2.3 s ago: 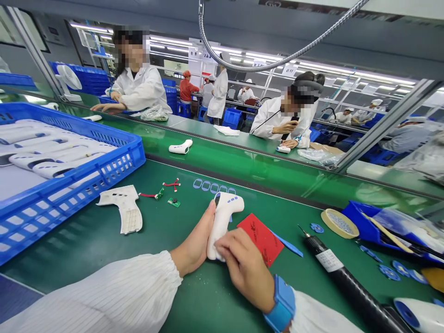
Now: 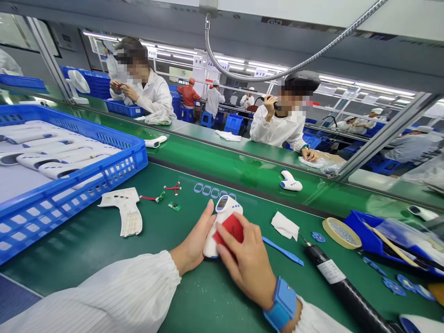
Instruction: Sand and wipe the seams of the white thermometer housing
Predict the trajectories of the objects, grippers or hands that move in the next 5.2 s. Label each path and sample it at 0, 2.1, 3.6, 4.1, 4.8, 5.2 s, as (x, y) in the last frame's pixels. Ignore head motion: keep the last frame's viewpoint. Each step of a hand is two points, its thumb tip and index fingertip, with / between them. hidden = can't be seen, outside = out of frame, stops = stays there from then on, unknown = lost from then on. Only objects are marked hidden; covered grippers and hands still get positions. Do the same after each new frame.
white infrared thermometer housing: (219, 223) hidden (231, 226) stops
red sandpaper sheet: (231, 229) hidden (240, 238) (248, 230) (245, 228) (238, 247)

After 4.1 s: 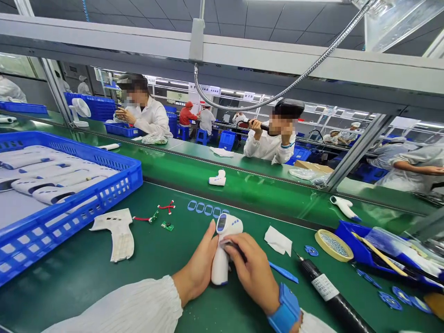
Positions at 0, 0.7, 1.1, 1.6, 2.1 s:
red sandpaper sheet: (234, 247) (231, 246) (224, 265) (228, 244) (218, 278)
right hand: (230, 253)/(222, 249) (229, 254)/(221, 250) (230, 258)/(219, 255) (232, 254)/(222, 252) (229, 263)/(218, 261)

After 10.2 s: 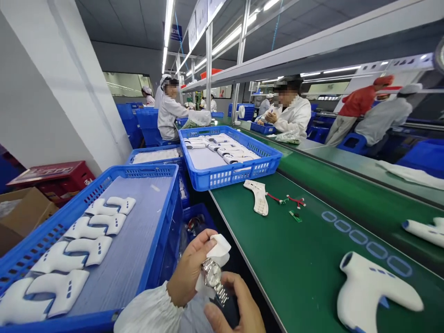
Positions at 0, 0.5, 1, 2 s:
silver metal wristwatch: (213, 275) (218, 271) (225, 268) (222, 266)
crumpled white wiping cloth: (219, 249) (219, 251) (219, 287) (222, 287)
left hand: (217, 238)/(217, 237) (219, 241)/(219, 240) (211, 277)/(215, 260) (220, 284)/(224, 264)
right hand: (211, 301)/(218, 280) (225, 284)/(224, 290) (228, 231)/(230, 259) (220, 234)/(223, 259)

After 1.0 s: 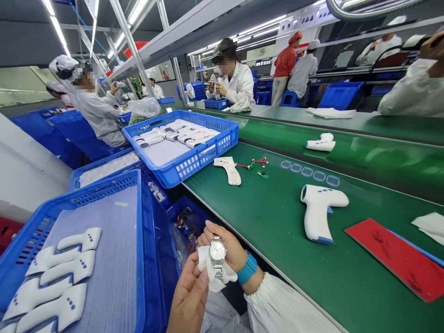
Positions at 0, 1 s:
left hand: (206, 267)/(207, 248) (216, 269)/(216, 248)

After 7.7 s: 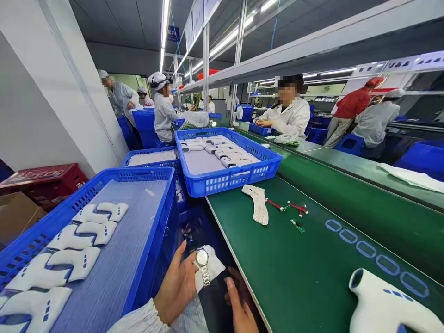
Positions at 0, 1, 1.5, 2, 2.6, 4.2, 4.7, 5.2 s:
silver metal wristwatch: (202, 258) (206, 275) (209, 268) (211, 261) (209, 266) (157, 216) (182, 246) (190, 262)
crumpled white wiping cloth: (212, 267) (225, 279) (217, 306) (215, 312) (216, 314) hidden (214, 299) (207, 290)
left hand: (190, 242)/(211, 241) (202, 255)/(219, 269) (199, 251)/(218, 258) (187, 243)/(216, 252) (218, 282)/(217, 257) (170, 229)/(158, 206) (190, 253)/(191, 236) (196, 271)/(197, 253)
right hand: (226, 278)/(227, 269) (240, 269)/(232, 263) (220, 274)/(217, 271) (214, 279)/(209, 283) (211, 280)/(203, 271) unknown

